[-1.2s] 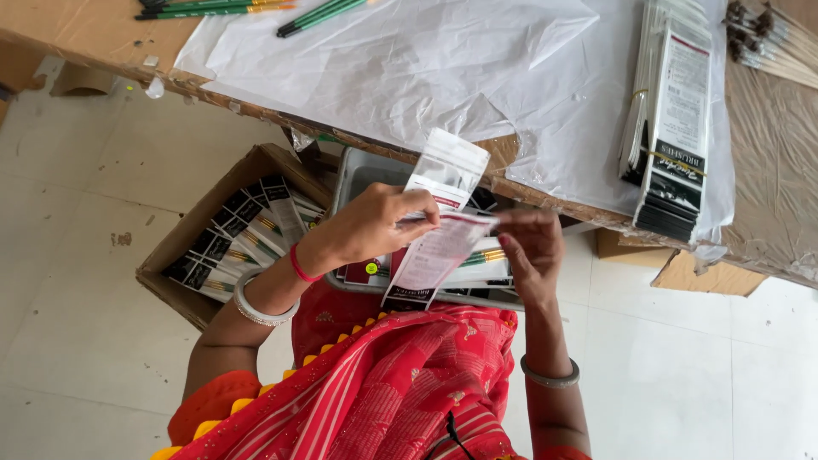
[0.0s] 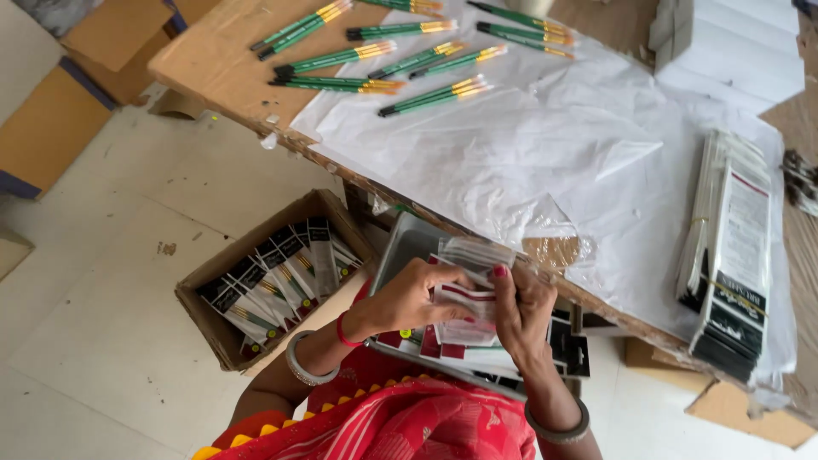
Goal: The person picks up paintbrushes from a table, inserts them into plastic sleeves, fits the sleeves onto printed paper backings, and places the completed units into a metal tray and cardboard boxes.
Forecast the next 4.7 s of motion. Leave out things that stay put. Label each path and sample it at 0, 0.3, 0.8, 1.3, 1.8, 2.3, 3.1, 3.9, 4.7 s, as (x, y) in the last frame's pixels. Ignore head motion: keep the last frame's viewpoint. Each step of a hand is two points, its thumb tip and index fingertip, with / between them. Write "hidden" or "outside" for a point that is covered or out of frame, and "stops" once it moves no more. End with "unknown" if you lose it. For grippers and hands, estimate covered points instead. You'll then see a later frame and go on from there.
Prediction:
clear plastic sleeve with printed card: (465, 304) (473, 221) (474, 198) (459, 196) (543, 266) (525, 269) (487, 328) (493, 337) (503, 337)
clear plastic sleeve with printed card: hidden hidden hidden hidden hidden hidden (459, 314) (511, 279) (516, 285)
bunch of green paintbrushes: (435, 96) (435, 96) (451, 101) (618, 132) (664, 243) hidden hidden hidden hidden
left hand: (470, 314)/(478, 286) (466, 238)/(473, 222) (466, 211)/(474, 196) (454, 214)/(458, 201) (527, 291)/(541, 272) (525, 280)/(514, 264) (509, 271)/(524, 266) (514, 294)/(534, 279) (508, 318)/(539, 302)
right hand: (506, 264)/(500, 284) (503, 142)/(491, 133) (446, 108)/(436, 97) (582, 162)/(580, 149) (599, 257)/(614, 226) (591, 306)/(611, 274) (507, 330)/(488, 325) (520, 338)/(516, 339) (663, 351)/(664, 340)

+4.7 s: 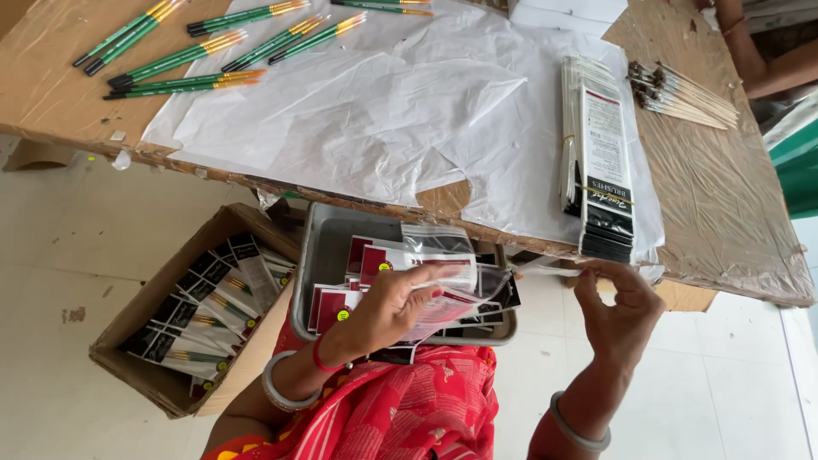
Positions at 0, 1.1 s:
clear plastic sleeve with printed card: (435, 259) (392, 285)
left hand: (435, 291)/(457, 269) (420, 295)/(419, 287)
right hand: (579, 280)/(576, 270) (467, 301)/(473, 294)

